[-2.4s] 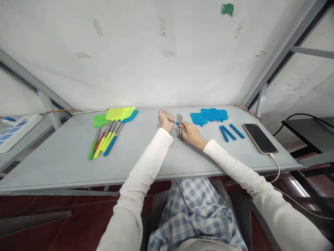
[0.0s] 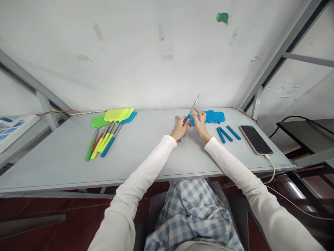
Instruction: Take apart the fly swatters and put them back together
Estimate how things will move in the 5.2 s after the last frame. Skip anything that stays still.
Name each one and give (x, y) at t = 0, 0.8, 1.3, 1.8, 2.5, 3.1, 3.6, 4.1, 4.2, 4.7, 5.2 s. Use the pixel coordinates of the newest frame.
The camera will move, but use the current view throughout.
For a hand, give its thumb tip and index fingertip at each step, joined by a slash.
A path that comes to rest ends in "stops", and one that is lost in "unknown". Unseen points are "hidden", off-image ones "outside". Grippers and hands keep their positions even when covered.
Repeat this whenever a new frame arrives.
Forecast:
blue handle grip: (187, 120) (195, 133) (170, 139) (172, 133) (201, 117) (199, 121) (198, 124) (198, 124) (198, 124) (192, 130) (201, 123)
metal rod: (194, 105) (202, 125) (214, 114) (182, 128) (182, 130) (182, 131) (181, 133) (183, 132) (183, 132) (183, 132) hidden
bunch of metal rods: (177, 120) (177, 120) (177, 120) (177, 120) (181, 136) (179, 131) (179, 133) (179, 134) (179, 133) stops
left hand: (192, 120)/(192, 121) (203, 125)/(197, 131) (176, 137)/(173, 145) (171, 140)/(174, 127) (184, 120)/(187, 115) (183, 121)/(183, 118) (181, 120)/(181, 118) (179, 118)/(180, 119) (178, 117)/(179, 118) (176, 124)/(179, 121) (186, 129)/(189, 125)
right hand: (195, 111)/(191, 110) (204, 108)/(209, 116) (222, 92)/(228, 100) (181, 118)/(183, 118) (199, 114)/(195, 114) (196, 119)/(193, 120) (194, 122)/(191, 122) (194, 123)/(191, 123) (195, 123)/(191, 123) (188, 131)/(187, 130) (197, 122)/(195, 122)

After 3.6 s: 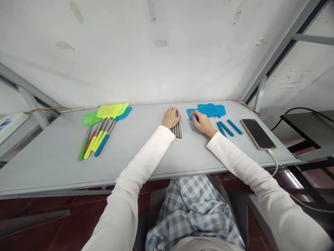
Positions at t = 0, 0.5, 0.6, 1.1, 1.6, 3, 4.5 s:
blue handle grip: (197, 119) (197, 119) (197, 119) (191, 126) (200, 118) hidden (214, 126)
bunch of metal rods: (176, 128) (177, 129) (177, 129) (176, 127) (178, 127) (150, 126) (150, 123)
blue swatter head: (125, 113) (125, 113) (125, 113) (125, 113) (125, 113) (125, 113) (183, 108)
metal rod: (112, 128) (112, 128) (112, 128) (112, 128) (112, 128) (112, 128) (154, 124)
blue handle grip: (102, 146) (102, 146) (102, 146) (102, 146) (102, 146) (102, 146) (134, 135)
left hand: (179, 115)/(179, 113) (177, 113)/(178, 113) (176, 111)/(177, 112) (174, 119)/(177, 116) (185, 125)/(188, 120) (149, 120)/(153, 117) (165, 119)/(166, 117)
right hand: (193, 116)/(190, 117) (193, 117)/(190, 117) (193, 118)/(190, 118) (186, 126)/(186, 125) (197, 117)/(194, 116) (203, 120)/(202, 115) (189, 122)/(188, 107)

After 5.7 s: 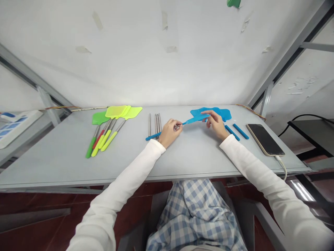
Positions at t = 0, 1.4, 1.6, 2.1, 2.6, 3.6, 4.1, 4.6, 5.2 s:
blue swatter head: (198, 118) (203, 123) (202, 120) (196, 118) (204, 125) (200, 123) stops
right hand: (207, 114)/(202, 114) (211, 117)/(213, 121) (211, 113)/(207, 117) (202, 124)/(204, 110) (204, 118)/(209, 124) (208, 119)/(207, 122) (206, 122)/(204, 120) (207, 116)/(203, 117) (210, 114)/(204, 118)

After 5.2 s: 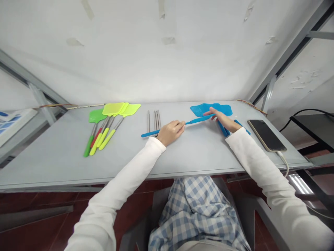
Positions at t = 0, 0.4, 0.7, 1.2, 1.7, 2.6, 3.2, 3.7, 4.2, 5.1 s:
right hand: (210, 110)/(204, 114) (208, 118)/(207, 114) (212, 112)/(210, 115) (211, 114)/(210, 117) (207, 119)/(204, 115) (213, 111)/(211, 114) (208, 116)/(213, 116) (215, 105)/(212, 108) (211, 113)/(210, 118) (206, 116)/(203, 114)

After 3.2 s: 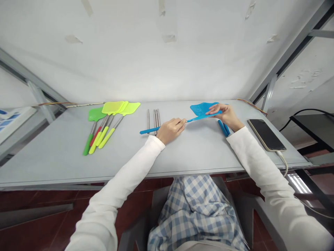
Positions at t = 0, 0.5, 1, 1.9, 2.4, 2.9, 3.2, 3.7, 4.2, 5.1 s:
blue swatter head: (204, 116) (200, 112) (201, 115) (203, 120) (206, 112) (209, 113) (220, 91) (217, 102) (212, 107) (216, 109)
metal rod: (173, 125) (169, 124) (170, 124) (171, 125) (172, 124) (180, 127) (185, 127) (185, 125) (179, 121) (170, 115)
blue handle grip: (149, 130) (147, 132) (147, 131) (147, 130) (149, 130) (159, 143) (166, 152) (186, 147) (188, 138) (185, 124)
left hand: (184, 125)/(185, 122) (182, 122)/(183, 121) (182, 123)/(183, 121) (182, 125)/(184, 123) (184, 123)/(185, 120) (192, 124)/(191, 127) (196, 120)/(191, 127) (186, 109)/(181, 115) (176, 109)/(176, 112) (164, 102)/(168, 113)
right hand: (208, 115)/(213, 115) (215, 105)/(212, 107) (211, 112)/(210, 118) (206, 116)/(203, 113) (213, 108)/(213, 108) (207, 113)/(205, 113) (231, 84)/(228, 87) (219, 100)/(213, 96) (207, 107)/(201, 103) (185, 126)/(185, 127)

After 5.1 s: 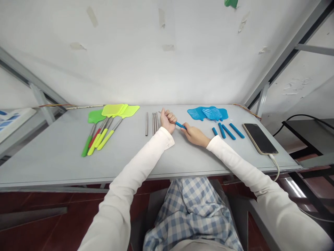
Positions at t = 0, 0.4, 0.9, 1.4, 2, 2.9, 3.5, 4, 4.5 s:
metal rod: (168, 118) (168, 116) (186, 97) (188, 97) (217, 113) (153, 127) stops
blue handle grip: (183, 127) (183, 131) (191, 119) (186, 120) (202, 127) (143, 136) (209, 130) (217, 126) (220, 128)
left hand: (162, 106)/(166, 117) (163, 102)/(165, 116) (189, 115)/(191, 114) (191, 117)/(190, 114) (206, 127)/(203, 129) (152, 141)/(155, 129) (160, 131)/(156, 120) (154, 129)/(157, 123) (118, 130)/(115, 129)
right hand: (182, 129)/(183, 130) (181, 127)/(183, 133) (191, 115)/(187, 117) (191, 116)/(191, 111) (214, 99)/(217, 114) (166, 120)/(167, 118) (206, 129)/(210, 123) (216, 126)/(215, 122) (217, 125)/(215, 122)

